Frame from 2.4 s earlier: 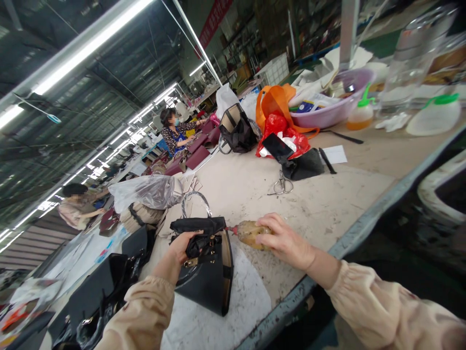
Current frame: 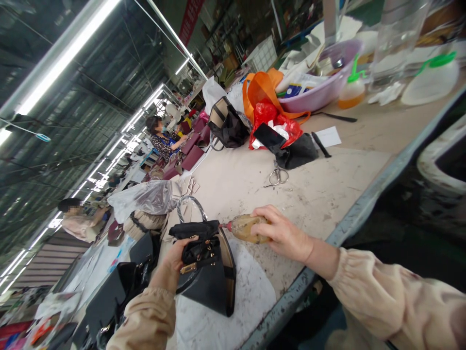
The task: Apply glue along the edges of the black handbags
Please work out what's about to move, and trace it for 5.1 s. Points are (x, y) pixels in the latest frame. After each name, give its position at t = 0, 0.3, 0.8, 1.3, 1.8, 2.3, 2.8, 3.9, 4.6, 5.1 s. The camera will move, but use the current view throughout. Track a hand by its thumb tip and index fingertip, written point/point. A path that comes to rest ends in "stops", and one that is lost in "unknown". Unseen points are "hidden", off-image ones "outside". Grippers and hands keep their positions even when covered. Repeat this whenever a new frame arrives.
right hand: (269, 233)/(254, 236) (269, 233)/(253, 233) (255, 230)/(257, 219) (255, 229)/(258, 218) (254, 230)/(258, 219) (255, 229)/(258, 219) (264, 234)/(256, 230) (257, 232)/(256, 224) (258, 235)/(258, 226) (258, 231)/(259, 222)

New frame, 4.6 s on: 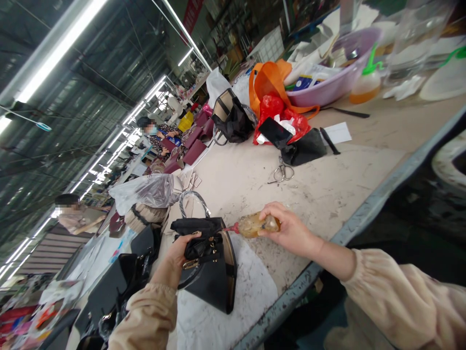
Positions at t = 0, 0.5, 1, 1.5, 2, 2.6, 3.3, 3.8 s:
black handbag with tan side panels: (208, 262) (208, 262) (208, 263) (205, 264) (170, 261) (229, 275) (237, 282) (236, 283)
glue bottle with red nozzle: (256, 226) (258, 222) (259, 222) (274, 211) (290, 187) (305, 190) (288, 206) (282, 208)
left hand: (202, 235)/(207, 234) (202, 235)/(207, 235) (200, 236)/(205, 234) (199, 238)/(204, 235) (169, 260)/(170, 254) (192, 325)/(202, 311) (229, 340)/(234, 319) (236, 339)/(238, 312)
right hand: (261, 231)/(262, 222) (262, 227)/(263, 218) (265, 226)/(267, 218) (282, 215)/(281, 201) (297, 195)/(287, 186) (313, 197)/(301, 191) (281, 217)/(286, 200) (291, 252)/(296, 226)

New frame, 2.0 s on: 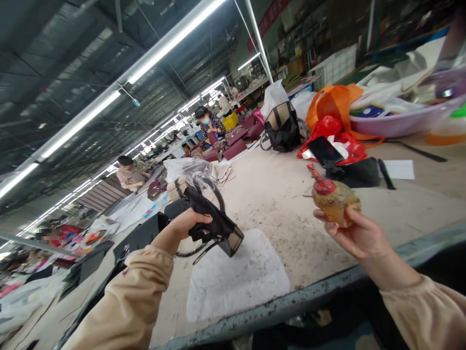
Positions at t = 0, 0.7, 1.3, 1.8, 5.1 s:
black handbag with tan side panels: (213, 224) (253, 254) (257, 263) (256, 262) (231, 254)
glue bottle with red nozzle: (334, 199) (348, 206) (322, 219) (316, 218) (316, 218)
left hand: (213, 223)/(214, 218) (217, 275)/(225, 271) (240, 301)/(246, 290) (247, 302)/(252, 286) (230, 303)/(232, 311)
right hand: (341, 207)/(331, 198) (356, 213)/(344, 207) (311, 227)/(320, 214) (320, 251)/(330, 233) (319, 239)/(341, 211)

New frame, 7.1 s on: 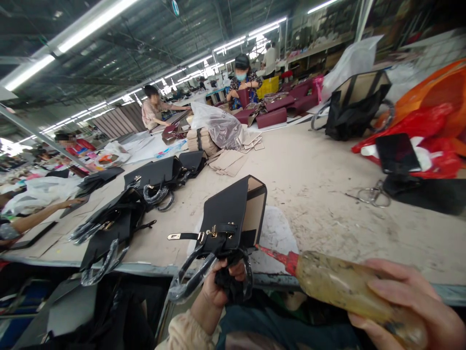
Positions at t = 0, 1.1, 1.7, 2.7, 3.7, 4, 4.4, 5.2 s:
black handbag with tan side panels: (230, 220) (234, 221) (234, 223) (232, 236) stops
glue bottle with red nozzle: (349, 290) hidden (328, 301) (321, 291) (319, 269) (320, 285) (318, 271) (319, 269)
left hand: (229, 264)/(228, 267) (230, 265)/(228, 269) (230, 267)/(228, 272) (219, 275)/(221, 273) (216, 276)/(214, 276) (216, 275)/(214, 275) (214, 276)/(212, 274) (217, 272)/(210, 278)

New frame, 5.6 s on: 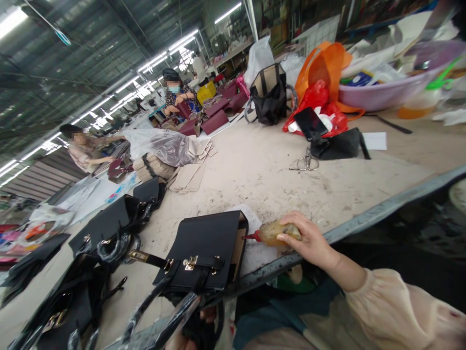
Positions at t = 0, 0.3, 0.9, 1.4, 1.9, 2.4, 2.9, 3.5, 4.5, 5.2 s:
black handbag with tan side panels: (205, 252) (206, 251) (207, 250) (206, 249) (205, 249) (204, 250) (203, 249) (203, 248) (204, 246) (202, 228)
glue bottle with red nozzle: (277, 233) (279, 246) (279, 242) (279, 241) (276, 226) (275, 225) (274, 225) (277, 224) (274, 229) (272, 222)
left hand: (198, 302)/(196, 308) (198, 301)/(196, 307) (201, 297)/(200, 299) (201, 298)/(197, 302) (197, 298)/(194, 305) (196, 296)/(193, 303) (195, 295)/(193, 301) (193, 293)/(188, 302) (190, 284)/(185, 293) (184, 248)/(186, 251)
right hand: (280, 235)/(281, 226) (285, 245)/(284, 235) (284, 239)/(284, 230) (285, 240)/(285, 231) (279, 226)/(280, 219) (277, 226)/(278, 219) (276, 226)/(277, 218) (278, 224)/(279, 216) (277, 225)/(278, 219) (273, 221)/(274, 213)

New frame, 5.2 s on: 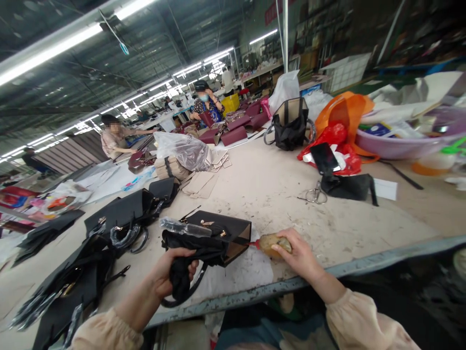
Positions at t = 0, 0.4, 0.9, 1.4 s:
black handbag with tan side panels: (211, 238) (222, 224) (226, 220) (228, 218)
left hand: (193, 252)/(195, 256) (203, 231)/(204, 232) (207, 225)/(208, 227) (211, 221)/(212, 223)

